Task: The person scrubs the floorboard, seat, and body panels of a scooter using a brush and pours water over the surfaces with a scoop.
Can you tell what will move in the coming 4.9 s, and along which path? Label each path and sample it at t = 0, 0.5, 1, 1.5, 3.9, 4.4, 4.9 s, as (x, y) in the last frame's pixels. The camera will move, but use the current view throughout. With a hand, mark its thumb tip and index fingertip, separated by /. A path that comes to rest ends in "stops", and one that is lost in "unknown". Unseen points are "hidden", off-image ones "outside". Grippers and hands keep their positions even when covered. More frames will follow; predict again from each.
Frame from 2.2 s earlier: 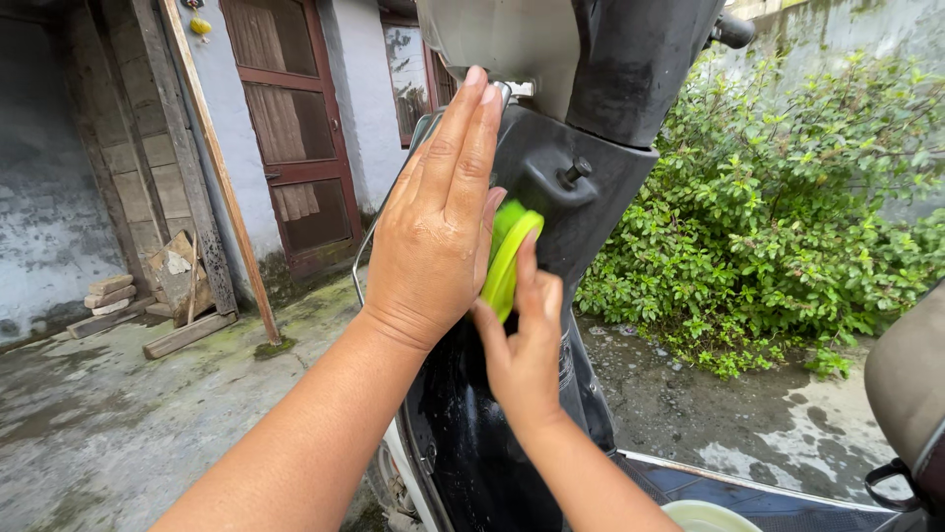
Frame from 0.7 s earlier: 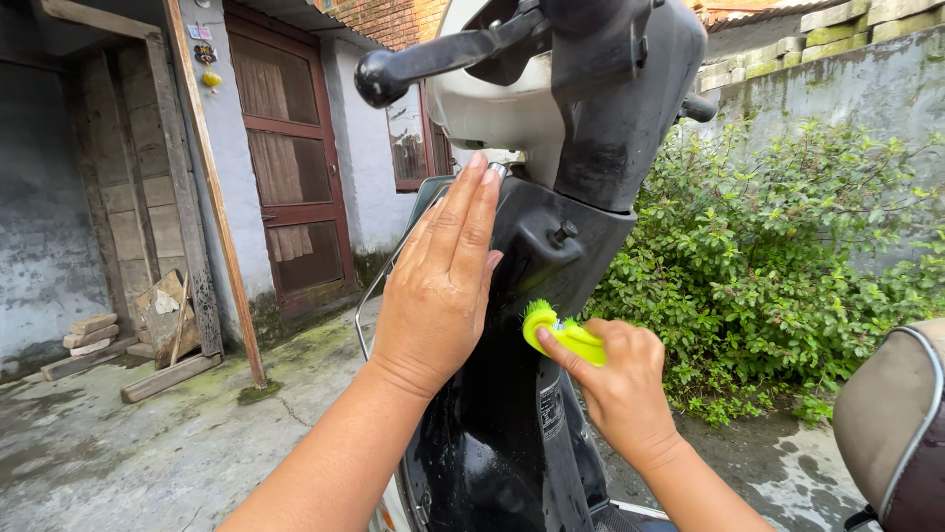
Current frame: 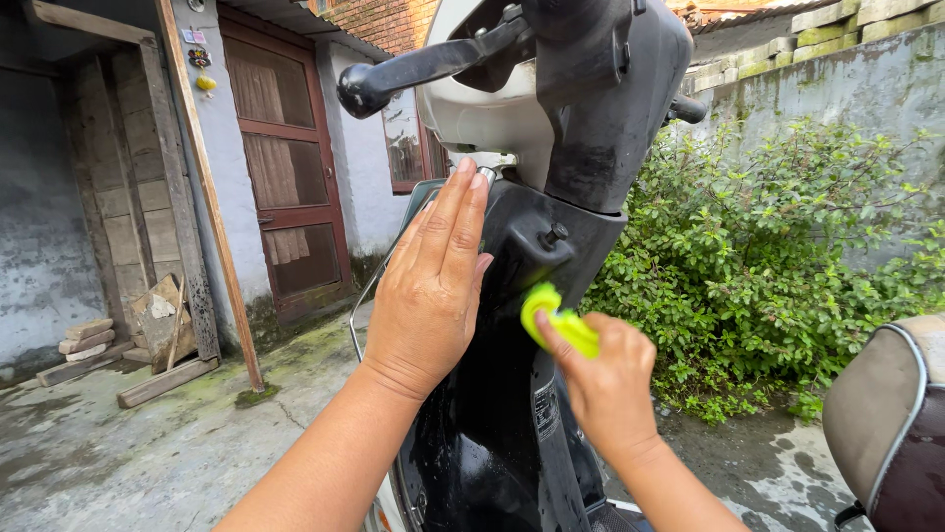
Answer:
lime green scrub brush: (558, 324) (528, 363) (517, 404) (527, 466) (548, 522) (521, 498) (487, 488)
right hand: (567, 359)/(540, 316) (554, 385)/(507, 358) (545, 421)/(490, 404) (550, 477)/(498, 469) outside/(555, 510) outside/(533, 485) (470, 525)/(495, 471)

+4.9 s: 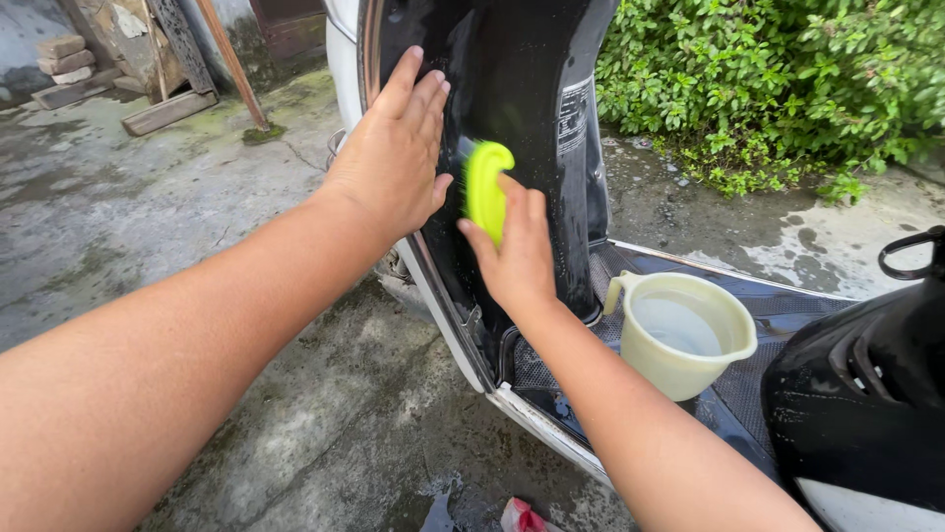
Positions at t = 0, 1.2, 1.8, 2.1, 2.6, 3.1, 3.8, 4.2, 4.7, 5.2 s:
lime green scrub brush: (487, 192) (440, 183) (438, 166) (455, 197) (457, 195) (449, 188) (451, 137) (459, 73) (486, 19) (471, 14)
left hand: (447, 185)/(438, 99) (380, 119)/(433, 34) (386, 93)/(447, 21) (378, 77)/(436, 5) (400, 55)/outside (390, 90)/(439, 30) (317, 21)/outside outside outside outside
right hand: (466, 226)/(497, 176) (432, 215)/(449, 155) (427, 197)/(445, 141) (447, 224)/(459, 169) (444, 215)/(462, 162) (436, 205)/(457, 150) (434, 151)/(465, 103) (446, 70)/(479, 31) (466, 6)/outside outside

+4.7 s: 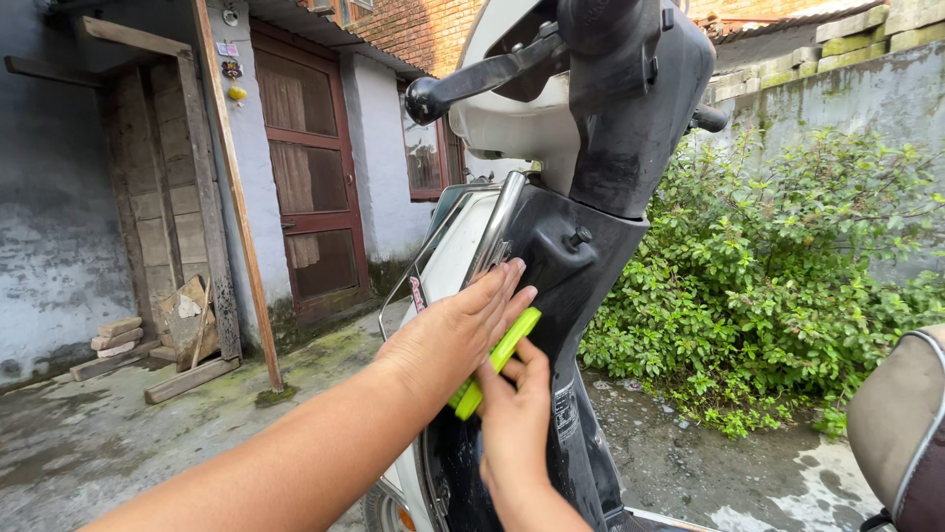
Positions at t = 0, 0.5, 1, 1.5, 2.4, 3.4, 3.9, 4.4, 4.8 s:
lime green scrub brush: (496, 362) (487, 363) (609, 326) (582, 326) (546, 259) (535, 266) (505, 322) (483, 390) (485, 400)
left hand: (471, 348)/(538, 290) (467, 352)/(546, 305) (480, 379)/(520, 315) (504, 265)/(517, 160) (506, 246)/(503, 180) (493, 245)/(500, 182) (497, 241)/(503, 180) stops
right hand: (483, 360)/(507, 338) (480, 358)/(508, 332) (589, 350)/(631, 303) (562, 336)/(604, 301) (558, 237)/(561, 227) (523, 264)/(541, 249) (490, 328)/(515, 300) (470, 388)/(498, 366) (472, 402)/(499, 381)

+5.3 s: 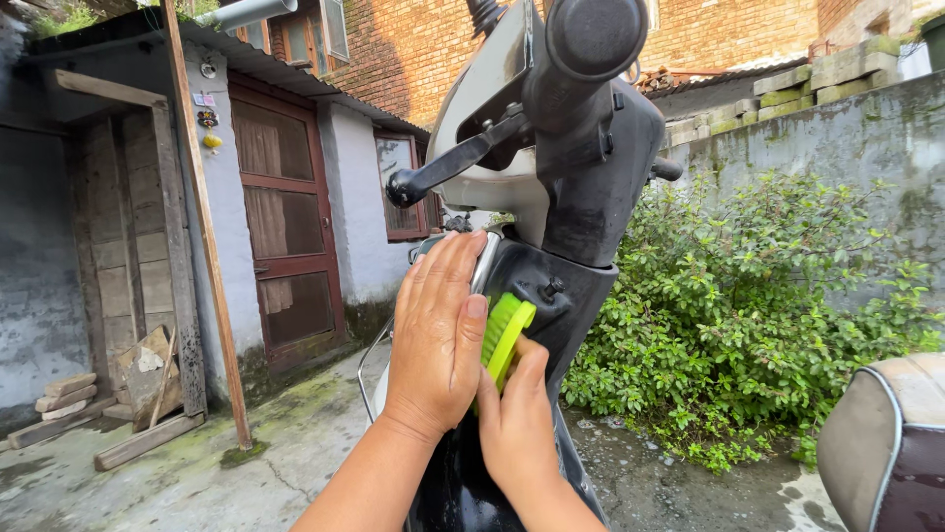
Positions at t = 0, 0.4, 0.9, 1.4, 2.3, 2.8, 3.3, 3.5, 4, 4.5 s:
lime green scrub brush: (502, 343) (505, 341) (508, 329) (506, 368) (564, 357) (549, 398) (545, 386) (572, 346) (554, 354) (519, 386)
left hand: (479, 298)/(477, 237) (479, 298)/(476, 240) (478, 297)/(476, 238) (485, 299)/(479, 238) (496, 315)/(479, 238) stops
right hand: (482, 375)/(509, 345) (484, 371)/(515, 340) (487, 362)/(516, 327) (491, 399)/(522, 350) (532, 379)/(577, 355) (528, 420)/(563, 392) (535, 417)/(564, 372) (544, 379)/(581, 342) (534, 391)/(566, 350) (516, 420)/(528, 374)

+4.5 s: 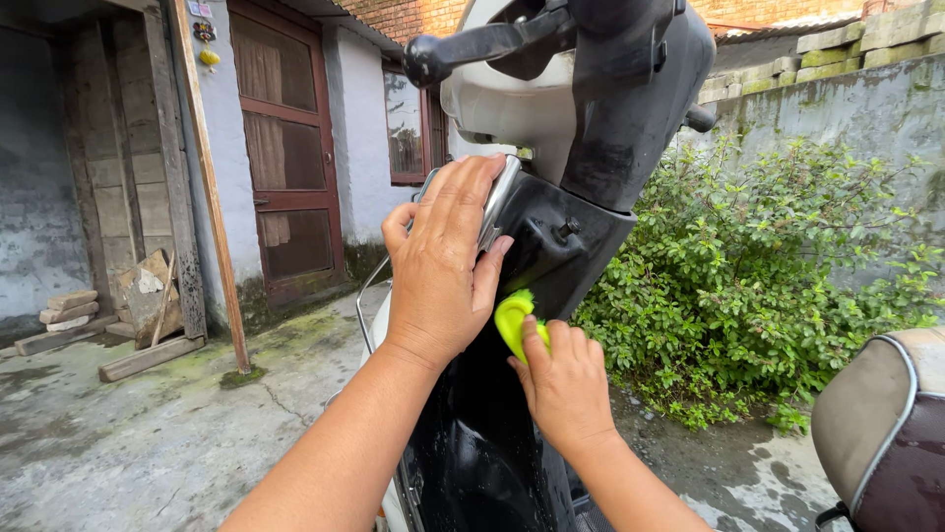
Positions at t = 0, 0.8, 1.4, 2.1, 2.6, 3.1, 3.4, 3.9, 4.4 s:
lime green scrub brush: (521, 327) (544, 313) (532, 403) (554, 378) (548, 437) (543, 445) (492, 364) (475, 385) (462, 414)
right hand: (515, 360)/(531, 315) (532, 352)/(556, 307) (534, 434)/(540, 394) (557, 407)/(566, 372) (557, 464)/(552, 432) (546, 472)/(554, 434) (477, 401)/(501, 366) (483, 381)/(482, 366) (464, 405)/(472, 390)

